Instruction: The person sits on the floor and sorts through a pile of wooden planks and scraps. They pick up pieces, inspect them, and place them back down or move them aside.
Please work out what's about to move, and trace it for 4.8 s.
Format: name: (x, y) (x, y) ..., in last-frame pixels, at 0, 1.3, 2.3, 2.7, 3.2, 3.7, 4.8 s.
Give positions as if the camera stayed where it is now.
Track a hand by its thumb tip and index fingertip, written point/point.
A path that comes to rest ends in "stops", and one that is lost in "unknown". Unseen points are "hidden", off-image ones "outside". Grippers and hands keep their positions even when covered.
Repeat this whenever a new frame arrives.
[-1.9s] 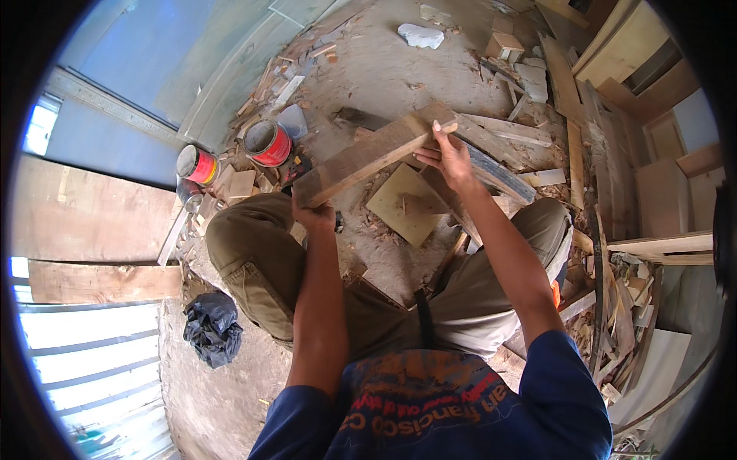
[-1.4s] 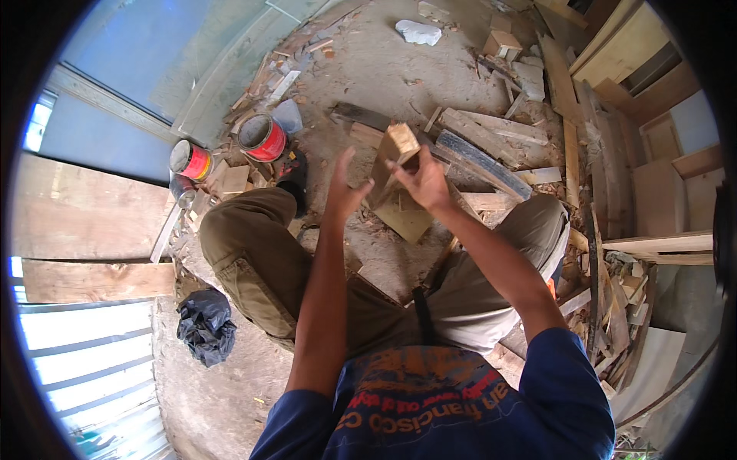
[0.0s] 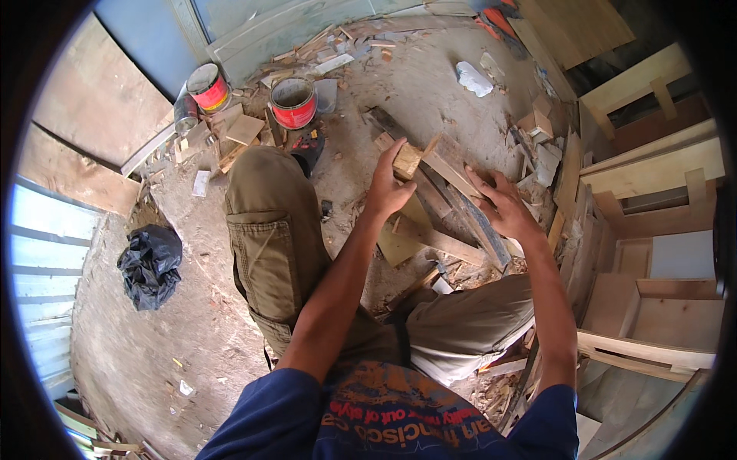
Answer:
thick wooden beam with a rough-cut end: (403, 172) (409, 204) (398, 196) (406, 191) (391, 172) (399, 183) (396, 188)
weathered thick wooden plank: (466, 178) (454, 181) (473, 188) (502, 190) (497, 183) (501, 184) (492, 178)
left hand: (412, 181)/(404, 140) (426, 177)/(410, 143) (415, 139)/(424, 144) (400, 131)/(412, 131) (385, 125)/(398, 127) (389, 123)/(402, 128) (356, 129)/(386, 124)
right hand: (480, 203)/(469, 170) (469, 203)/(448, 175) (465, 206)/(450, 171) (450, 214)/(457, 211) (378, 176)/(394, 151) (389, 177)/(397, 153) (434, 159)/(430, 155)

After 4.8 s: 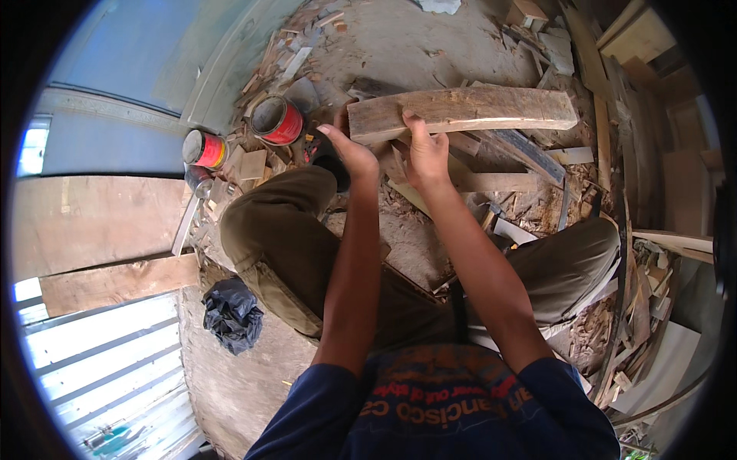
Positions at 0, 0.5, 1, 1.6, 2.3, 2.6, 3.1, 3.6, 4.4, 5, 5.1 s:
chisel with a wooden handle: (562, 216) (562, 216) (562, 216) (562, 216) (562, 216) (562, 216) (570, 230) (555, 216) (398, 207) (386, 205) (385, 207)
left hand: (315, 130)/(350, 102) (314, 133)/(351, 105) (343, 104)/(365, 94) (333, 104)/(360, 96) (322, 114)/(350, 105) (319, 115)/(345, 105) (313, 114)/(341, 104) (342, 106)/(363, 99) stops
right hand: (408, 113)/(407, 109) (416, 110)/(414, 107) (415, 111)/(417, 107) (440, 146)/(438, 141) (519, 218)/(525, 223) (527, 221)/(537, 225) (548, 258)/(553, 268) (534, 227)/(539, 236) (416, 192)/(391, 205) (398, 186)/(380, 212) (398, 187)/(380, 214)

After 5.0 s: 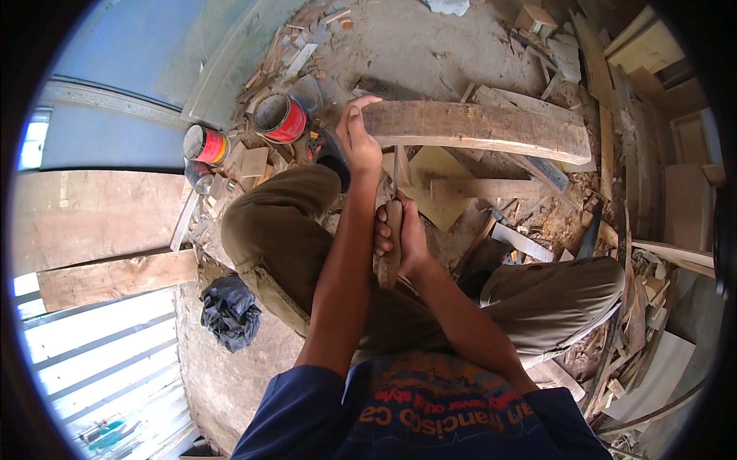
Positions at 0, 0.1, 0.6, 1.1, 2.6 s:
chisel with a wooden handle: (393, 216) (392, 218) (392, 216) (396, 208) (423, 229)
right hand: (403, 193)/(384, 219) (402, 194)/(384, 221) (403, 194)/(384, 220) (407, 184)/(389, 210) (466, 206)/(438, 225)

